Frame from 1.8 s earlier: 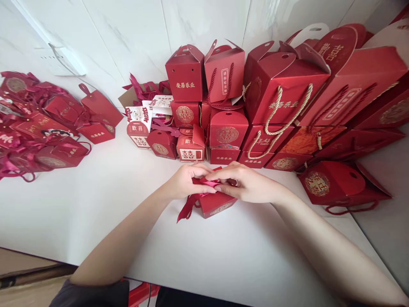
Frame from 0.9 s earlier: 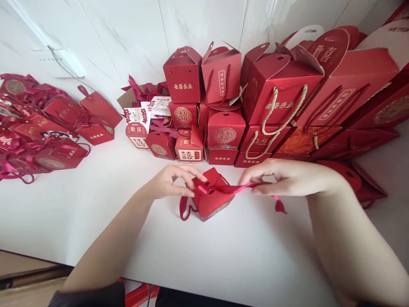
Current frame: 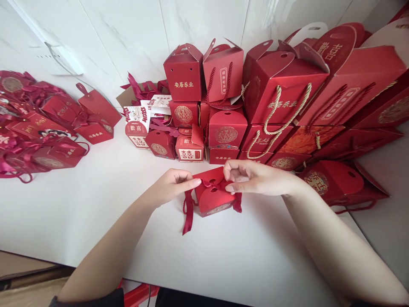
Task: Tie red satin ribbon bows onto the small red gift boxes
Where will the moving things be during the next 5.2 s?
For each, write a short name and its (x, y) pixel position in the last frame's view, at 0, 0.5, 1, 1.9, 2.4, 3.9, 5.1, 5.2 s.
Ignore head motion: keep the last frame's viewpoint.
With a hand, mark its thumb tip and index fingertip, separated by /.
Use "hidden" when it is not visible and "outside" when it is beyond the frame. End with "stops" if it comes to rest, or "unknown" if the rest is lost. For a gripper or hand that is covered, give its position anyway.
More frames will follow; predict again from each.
left hand: (202, 180)/(192, 193) (201, 194)/(187, 200) (197, 195)/(191, 204) (214, 186)/(215, 189) (199, 207)/(198, 210) (211, 193)/(215, 186) stops
right hand: (225, 189)/(231, 184) (227, 177)/(227, 176) (228, 178)/(237, 185) (225, 180)/(236, 184) (225, 180)/(234, 185) (225, 181)/(234, 185) (215, 191)/(203, 191) (216, 193)/(203, 191)

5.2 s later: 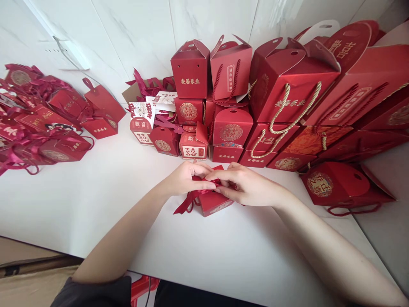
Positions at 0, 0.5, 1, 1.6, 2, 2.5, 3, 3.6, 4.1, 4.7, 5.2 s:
left hand: (217, 189)/(219, 185) (216, 186)/(210, 181) (214, 183)/(203, 180) (212, 174)/(202, 176) (212, 175)/(210, 178) (217, 189)/(216, 183) (213, 189)/(213, 185) (211, 186)/(214, 186) (206, 184)/(213, 186) (205, 183)/(210, 186) (205, 183)/(209, 187)
right hand: (219, 190)/(206, 188) (218, 178)/(220, 180) (215, 189)/(213, 181) (219, 185)/(215, 188) (220, 184)/(214, 189) (221, 185)/(217, 189) (218, 187)/(218, 181) (220, 187)/(220, 182) (219, 187)/(220, 184) (216, 184)/(212, 184) (218, 183)/(214, 184)

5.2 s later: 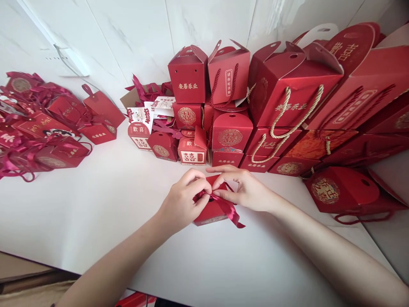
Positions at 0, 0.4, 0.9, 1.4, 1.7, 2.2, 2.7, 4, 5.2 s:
red satin ribbon: (215, 197) (217, 198) (217, 199) (208, 195) (208, 194) (212, 194) (209, 195) (210, 198) (211, 195)
left hand: (204, 191)/(209, 196) (204, 192)/(210, 197) (207, 192)/(212, 198) (191, 190)/(195, 195) (201, 194)/(204, 191) (194, 195)/(196, 199) (185, 193)/(195, 189) (214, 209)/(193, 199) (201, 186)/(193, 201)
right hand: (218, 191)/(214, 192) (222, 188)/(219, 191) (217, 196)/(211, 194) (215, 193)/(218, 197) (216, 193)/(218, 197) (222, 187)/(229, 195) (225, 187)/(230, 189) (219, 192)/(230, 197) (221, 181)/(233, 195)

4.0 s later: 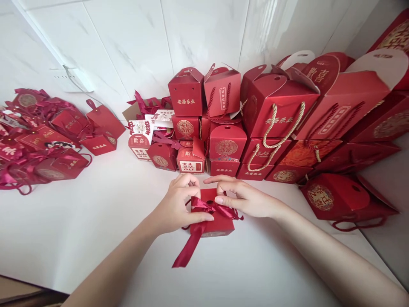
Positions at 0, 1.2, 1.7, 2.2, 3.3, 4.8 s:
left hand: (214, 218)/(193, 208) (200, 196)/(193, 210) (203, 195)/(194, 211) (200, 192)/(188, 210) (191, 193)/(179, 204) (122, 157)/(120, 152)
right hand: (218, 201)/(229, 206) (220, 190)/(232, 204) (227, 189)/(230, 195) (224, 200)/(245, 208) (221, 186)/(221, 190) (217, 194)/(227, 203)

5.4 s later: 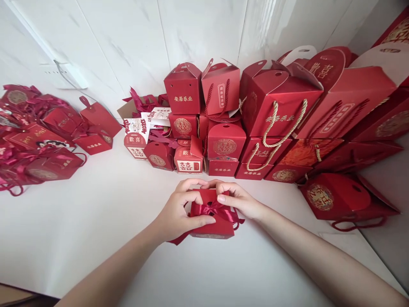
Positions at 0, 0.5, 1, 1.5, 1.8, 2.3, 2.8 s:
red satin ribbon: (210, 209) (210, 208) (210, 207) (209, 198) stops
left hand: (213, 219)/(198, 214) (212, 227)/(212, 206) (212, 228)/(212, 209) (206, 196)/(195, 208) (212, 209)/(207, 204) (213, 210)/(193, 207) (205, 215)/(189, 208)
right hand: (217, 197)/(227, 205) (221, 195)/(227, 203) (223, 194)/(231, 203) (221, 186)/(229, 197) (222, 188)/(229, 200) (221, 189)/(226, 201) (222, 189)/(229, 200)

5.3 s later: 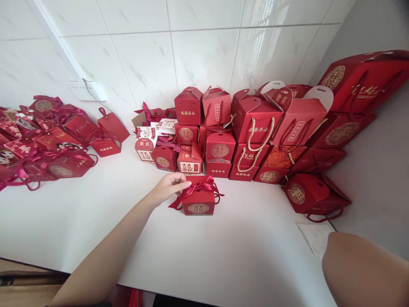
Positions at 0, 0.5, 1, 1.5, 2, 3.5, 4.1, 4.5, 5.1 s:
red satin ribbon: (198, 187) (196, 188) (199, 187) (200, 186) (198, 188) (187, 198) (198, 192) (197, 192) (198, 186)
left hand: (192, 182)/(182, 188) (190, 184)/(188, 196) (194, 187)/(189, 198) (193, 182)/(187, 197) (191, 183)/(184, 195) (198, 196)/(188, 197) (200, 200)/(198, 198) (199, 199)/(192, 200) (191, 185)/(185, 190)

